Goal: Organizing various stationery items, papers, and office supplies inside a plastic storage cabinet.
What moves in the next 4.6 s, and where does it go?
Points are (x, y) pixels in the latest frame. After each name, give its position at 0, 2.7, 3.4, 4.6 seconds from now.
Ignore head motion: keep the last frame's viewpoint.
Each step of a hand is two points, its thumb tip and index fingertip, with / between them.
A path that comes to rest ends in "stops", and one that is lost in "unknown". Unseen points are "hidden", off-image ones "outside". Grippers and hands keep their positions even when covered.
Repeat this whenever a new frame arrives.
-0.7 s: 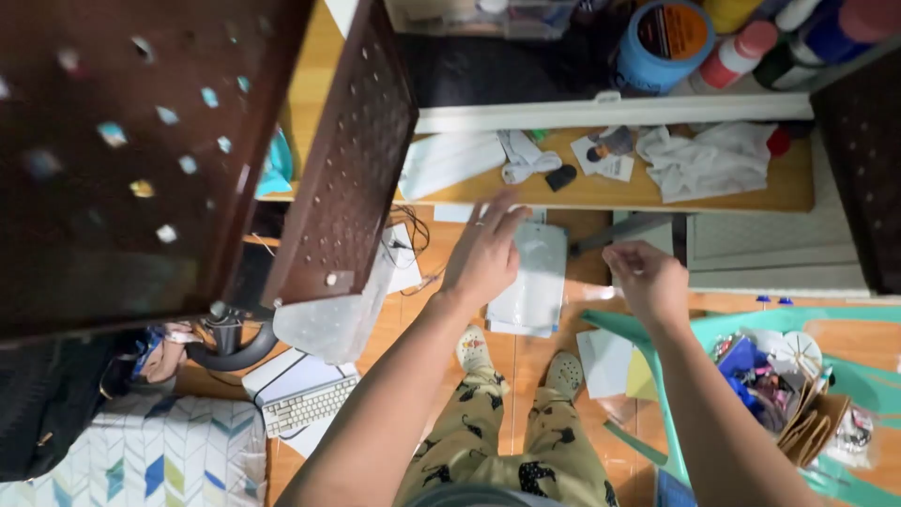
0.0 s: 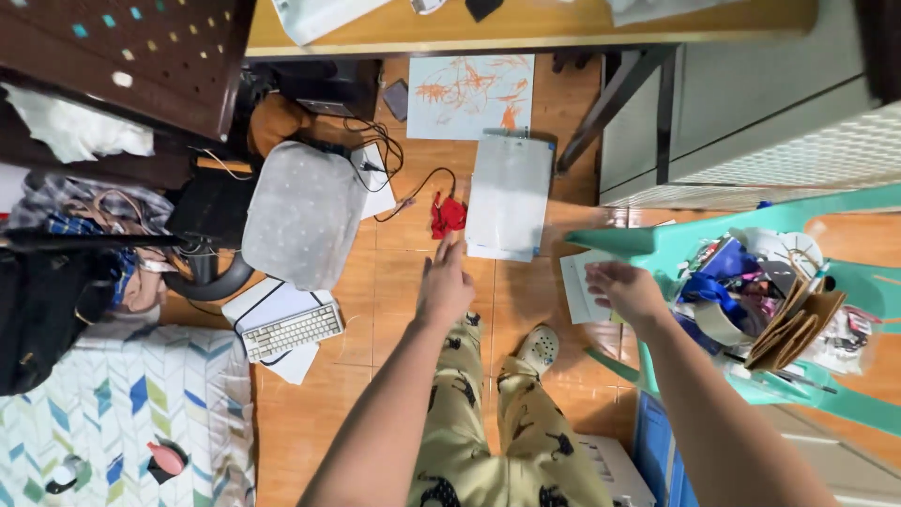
white and blue plastic-wrapped packet: (508, 194) (520, 297) (469, 252) (473, 51)
left hand: (462, 274)/(459, 241) (426, 400)/(423, 324) (326, 302)/(345, 235) outside/(412, 29)
right hand: (593, 273)/(587, 270) (642, 344)/(639, 285) (571, 239)/(582, 179) (496, 86)/outside

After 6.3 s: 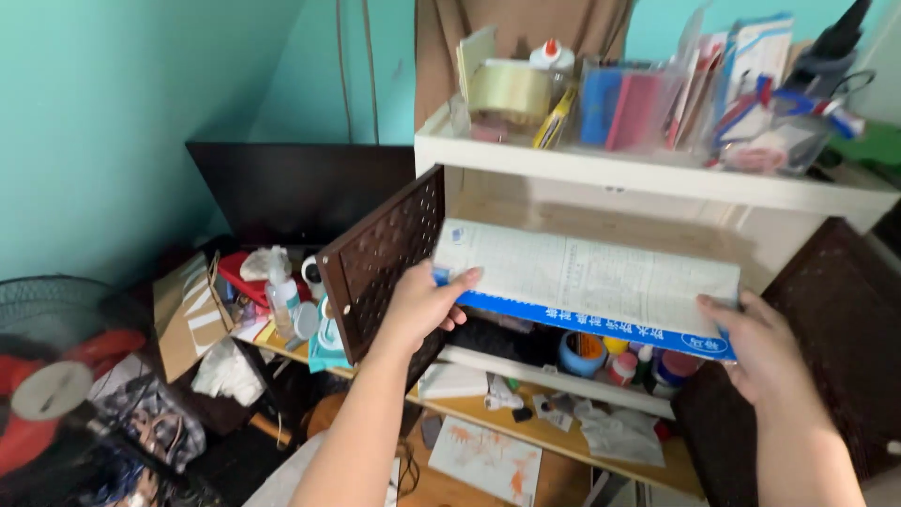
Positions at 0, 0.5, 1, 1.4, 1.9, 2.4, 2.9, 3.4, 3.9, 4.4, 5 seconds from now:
white and blue plastic-wrapped packet: (588, 286) (565, 276) (562, 274) (569, 278) hidden hidden hidden hidden hidden hidden hidden
left hand: (475, 275)/(465, 279) (478, 272)/(459, 263) (495, 278)/(483, 259) (508, 296)/(515, 260) (559, 346)/(551, 294) (530, 499)/(533, 452) outside outside outside outside outside
right hand: (707, 302)/(708, 288) (643, 293)/(666, 272) (632, 314)/(632, 287) (656, 330)/(667, 295) (637, 347)/(653, 326) outside/(593, 494) outside outside outside outside outside

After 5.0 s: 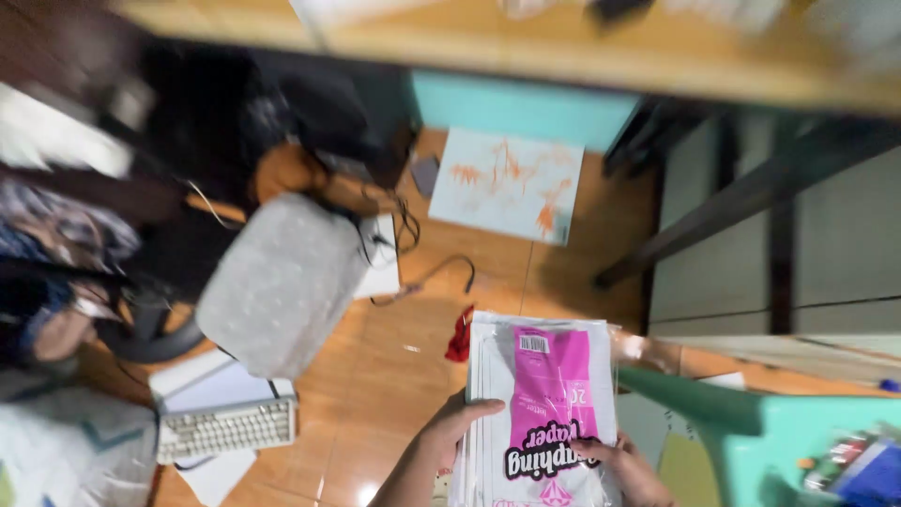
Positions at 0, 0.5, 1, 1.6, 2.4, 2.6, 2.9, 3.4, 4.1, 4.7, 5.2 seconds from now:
pink graphing paper pack: (546, 420) outside hidden hidden outside outside hidden hidden hidden outside outside
left hand: (501, 402)/(504, 390) (409, 506)/(485, 481) unknown
right hand: (574, 443)/(573, 418) outside/(637, 426) unknown

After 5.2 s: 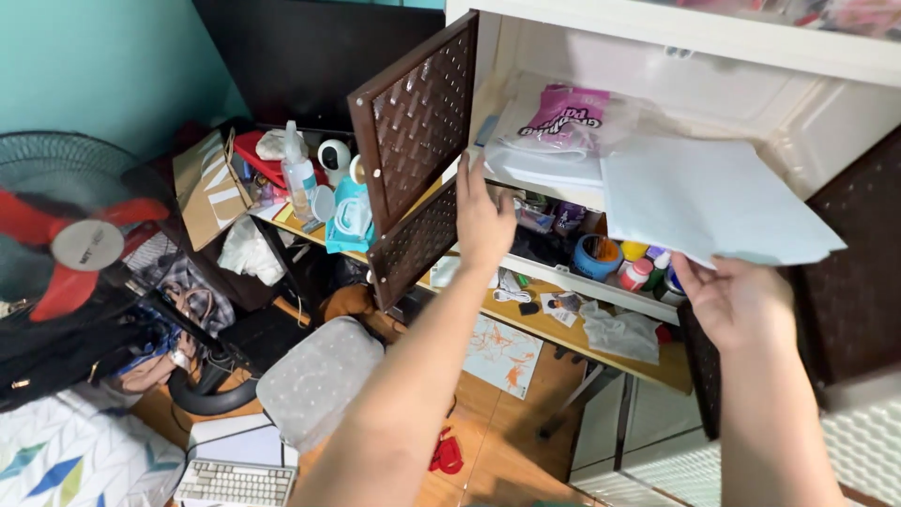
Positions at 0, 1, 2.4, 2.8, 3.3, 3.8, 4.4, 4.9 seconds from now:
batch of white lined sheets: (711, 201) (541, 322) (533, 227) (538, 225) (548, 217) stops
batch of white lined sheets: hidden (571, 164) (571, 164) (571, 164) (594, 178) (599, 168) (609, 170) (639, 154)
left hand: (512, 196)/(489, 156) (483, 286)/(490, 290) (497, 225)/(496, 232) (503, 230)/(488, 231) (556, 149)/(558, 147) (587, 166)/(590, 151) (591, 168)/(579, 165) (613, 158)/(609, 155)
right hand: (716, 256)/(720, 226) (592, 355)/(594, 340) (572, 223)/(581, 212) (573, 237)/(592, 218) (635, 173)/(641, 183) (610, 172)/(637, 187) (631, 169)/(636, 179) (627, 137)/(584, 176)

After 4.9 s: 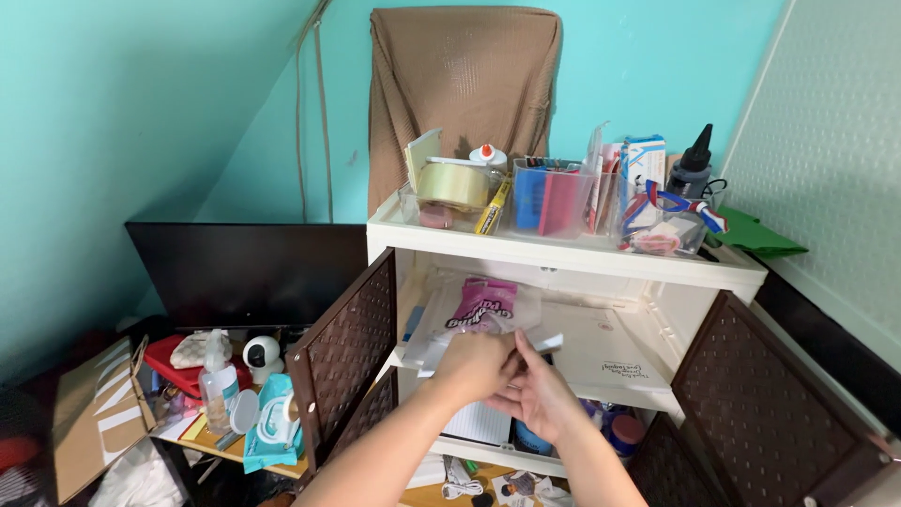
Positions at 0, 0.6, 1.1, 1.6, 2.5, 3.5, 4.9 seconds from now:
batch of white lined sheets: (532, 345) (556, 382) outside (488, 396) (472, 372) (466, 362) (455, 351)
left hand: (511, 356)/(508, 352) (473, 344)/(481, 325) (414, 413)/(423, 403) (431, 388)/(421, 370) (426, 383)/(445, 357) (424, 384)/(446, 354) (446, 336)/(451, 342)
right hand: (518, 338)/(493, 367) (579, 411)/(580, 400) outside (524, 408)/(526, 390) (499, 395)/(512, 369) (478, 397)/(482, 389) (532, 344)/(537, 347)

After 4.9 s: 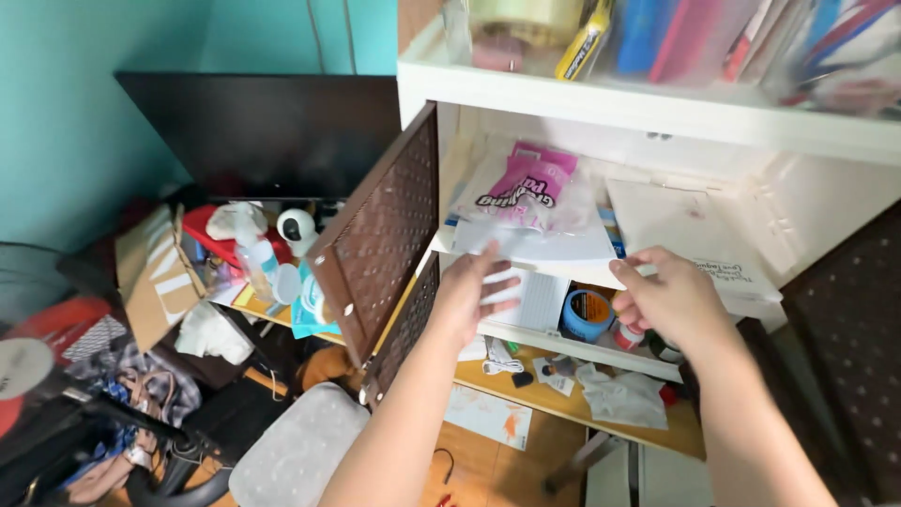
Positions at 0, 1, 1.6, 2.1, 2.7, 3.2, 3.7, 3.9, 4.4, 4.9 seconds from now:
batch of white paper sheets: (538, 242) (734, 369) (542, 322) (515, 287) (502, 285) (511, 279) (496, 273) stops
small white paper sheet: hidden hidden hidden hidden hidden hidden hidden hidden (496, 280) (504, 395)
left hand: (494, 251)/(498, 254) (559, 312)/(568, 311) (463, 316)/(452, 290) (452, 262)/(456, 246) (439, 231)/(428, 229) (470, 280)/(461, 243) (462, 269)/(436, 239) (467, 264)/(442, 235) (460, 285)/(458, 260) (454, 391)/(471, 359)
right hand: (612, 268)/(615, 269) (836, 432)/(835, 398) (586, 342)/(590, 315) (552, 270)/(559, 254) (537, 269)/(544, 259) (540, 289)/(553, 272) (523, 299)/(518, 278) (517, 301)/(514, 273) (531, 310)/(512, 271) (564, 406)/(568, 402)

